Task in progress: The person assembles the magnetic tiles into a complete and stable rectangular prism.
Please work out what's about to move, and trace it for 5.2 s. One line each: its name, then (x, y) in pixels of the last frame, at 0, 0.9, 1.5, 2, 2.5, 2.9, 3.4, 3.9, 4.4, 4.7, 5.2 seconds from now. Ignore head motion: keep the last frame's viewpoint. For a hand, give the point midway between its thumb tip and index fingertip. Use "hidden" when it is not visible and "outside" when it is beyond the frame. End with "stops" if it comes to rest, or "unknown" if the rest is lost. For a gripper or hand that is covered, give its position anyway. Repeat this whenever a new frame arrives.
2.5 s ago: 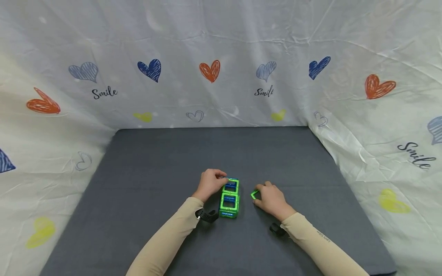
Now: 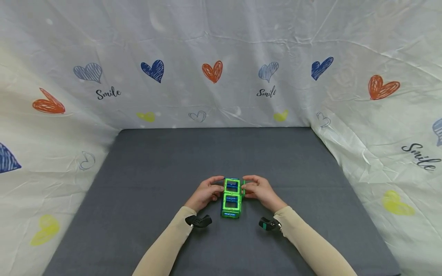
green and blue magnetic tile prism: (232, 198) (232, 198) (232, 198) (232, 199) (232, 199) (232, 199) (232, 199) (232, 199) (230, 193) (227, 189) (228, 185)
left hand: (223, 184) (224, 178) (224, 180) (223, 182) (224, 183) (223, 183) (217, 188) (215, 206) (205, 195) (205, 183) (211, 174)
right hand: (242, 182) (238, 182) (238, 182) (237, 182) (237, 182) (237, 182) (239, 181) (236, 169) (240, 172) (241, 179) (243, 180)

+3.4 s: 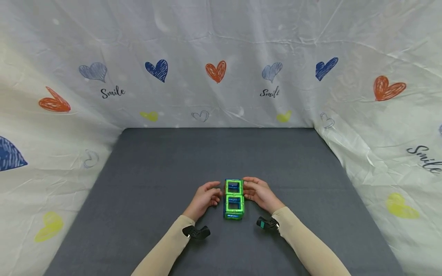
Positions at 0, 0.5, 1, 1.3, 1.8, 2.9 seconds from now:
green and blue magnetic tile prism: (234, 199) (234, 199) (232, 193) (229, 189) (230, 185) (230, 184)
left hand: (219, 188) (217, 206) (207, 195) (207, 183) (213, 174) (213, 175)
right hand: (242, 181) (238, 169) (242, 172) (243, 179) stops

